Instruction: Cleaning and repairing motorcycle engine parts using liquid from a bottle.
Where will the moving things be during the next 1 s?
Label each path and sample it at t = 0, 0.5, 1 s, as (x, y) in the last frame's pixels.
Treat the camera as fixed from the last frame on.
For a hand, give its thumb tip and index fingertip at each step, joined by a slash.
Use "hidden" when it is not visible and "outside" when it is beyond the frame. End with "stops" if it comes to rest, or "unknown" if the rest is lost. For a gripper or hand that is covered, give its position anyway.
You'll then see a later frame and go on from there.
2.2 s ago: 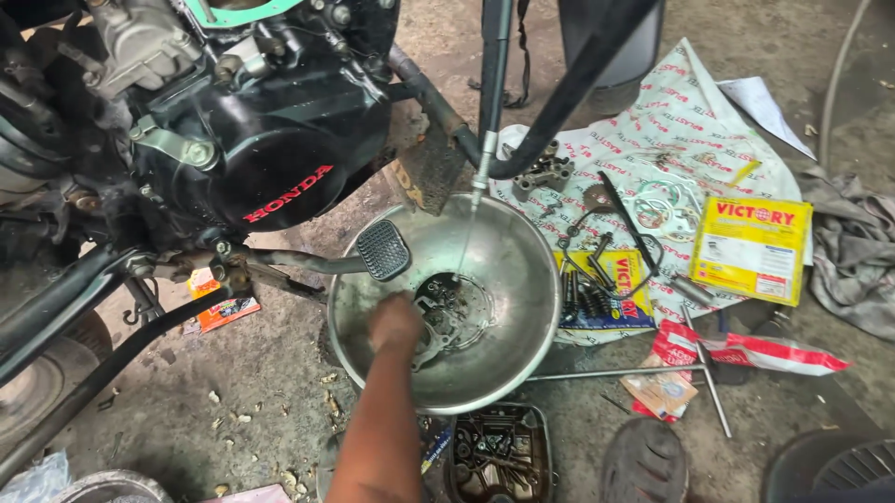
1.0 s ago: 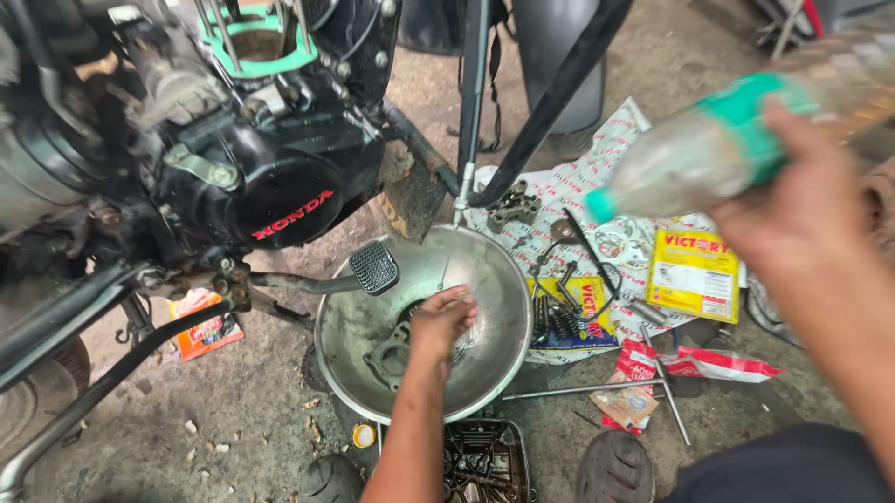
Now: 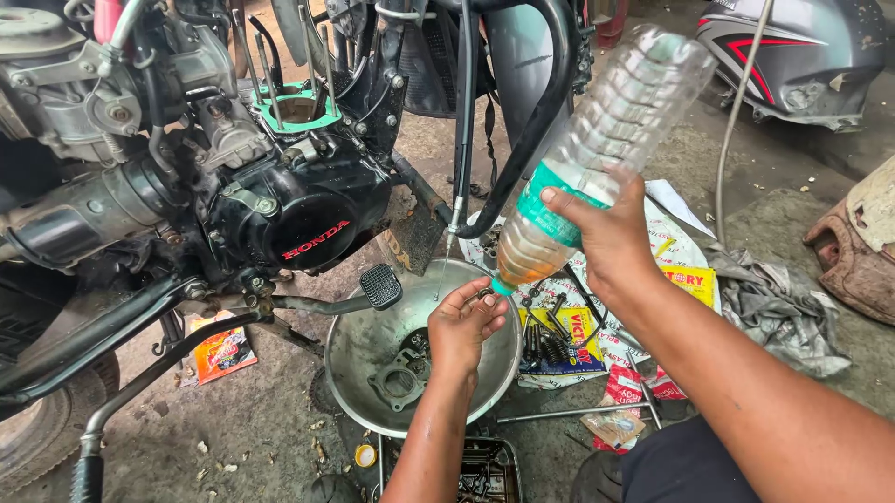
clear plastic bottle with green cap and label: (604, 154) (601, 156) (637, 166)
left hand: (492, 298)/(488, 283) (488, 296)/(477, 289) (472, 298)/(477, 284)
right hand: (549, 194)/(595, 157) (551, 191)/(590, 151) (627, 149)/(612, 149)

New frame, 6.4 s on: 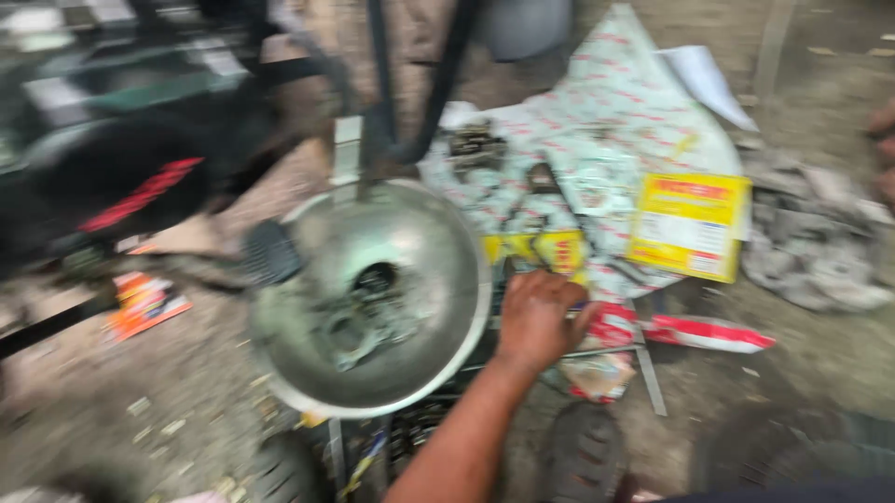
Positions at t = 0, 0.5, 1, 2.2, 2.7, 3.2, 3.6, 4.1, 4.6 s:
clear plastic bottle with green cap and label: hidden hidden (792, 118) (530, 7) outside outside outside outside outside
small dark metal nut: hidden hidden hidden (443, 238) (452, 236) (451, 234) (453, 236) (447, 237) (456, 266)
left hand: (588, 306)/(575, 298) (411, 295)/(414, 289) (428, 282)/(428, 274) (455, 242)/(443, 231) (455, 243)/(450, 224) (454, 242)/(443, 228) (462, 242)/(452, 223) (448, 234)/(443, 216) (464, 268)/(467, 257)

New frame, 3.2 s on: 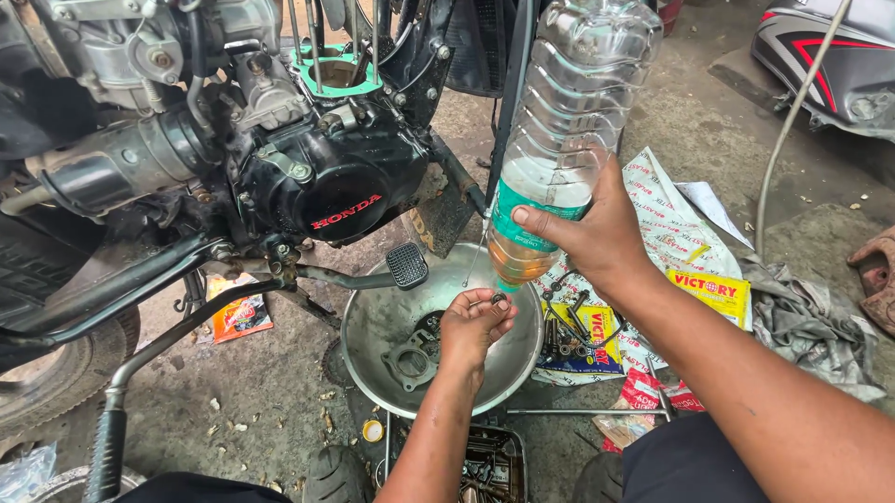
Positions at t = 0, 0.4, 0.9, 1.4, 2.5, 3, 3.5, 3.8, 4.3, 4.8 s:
clear plastic bottle with green cap and label: (568, 137) (564, 140) (580, 142) (731, 165) outside (886, 242) (830, 183) (794, 145) (724, 146) (780, 183)
round steel bowl: (442, 330) (442, 330) (442, 330) (442, 330) (442, 330) (442, 330) (442, 330) (442, 330) (434, 319) (421, 258)
small dark metal nut: (499, 298) (502, 299) (498, 298) (497, 326) hidden hidden hidden hidden hidden hidden
left hand: (503, 304)/(492, 293) (510, 303)/(501, 289) (501, 295)/(495, 283) (504, 329)/(507, 320) (567, 360)/(564, 364) (573, 367)/(574, 362) (503, 364)/(493, 356) (489, 372)/(477, 357) (467, 381)/(473, 375) (450, 310)/(451, 299)
right hand: (520, 215)/(560, 146) (517, 218)/(560, 145) (530, 209)/(571, 144) (740, 149)/(706, 144) outside/(886, 232) outside/(857, 224) unknown

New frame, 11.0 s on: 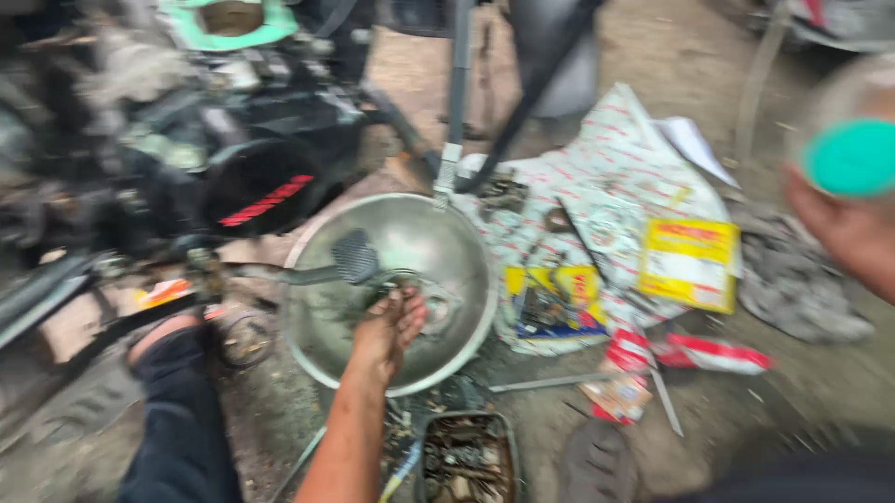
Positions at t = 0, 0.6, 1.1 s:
left hand: (395, 294)/(407, 290) (583, 342)/(586, 331) (575, 332)/(578, 333)

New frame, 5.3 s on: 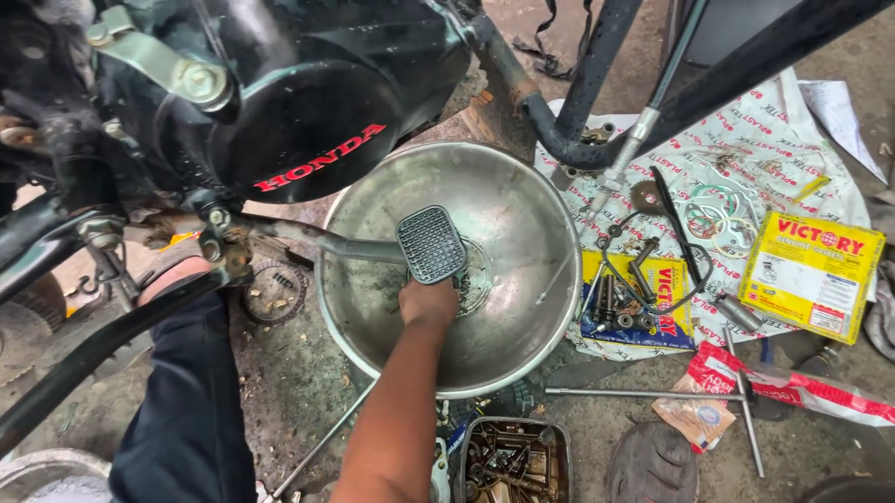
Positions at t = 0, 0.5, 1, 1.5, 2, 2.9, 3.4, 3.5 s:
clear plastic bottle with green cap and label: hidden hidden (852, 390) outside outside outside (364, 488) (365, 490)
left hand: (456, 292)/(442, 276) (431, 269)/(430, 264) (486, 395)/(499, 370) outside outside outside/(377, 482) (364, 494)/(352, 460) (362, 489)/(350, 458)

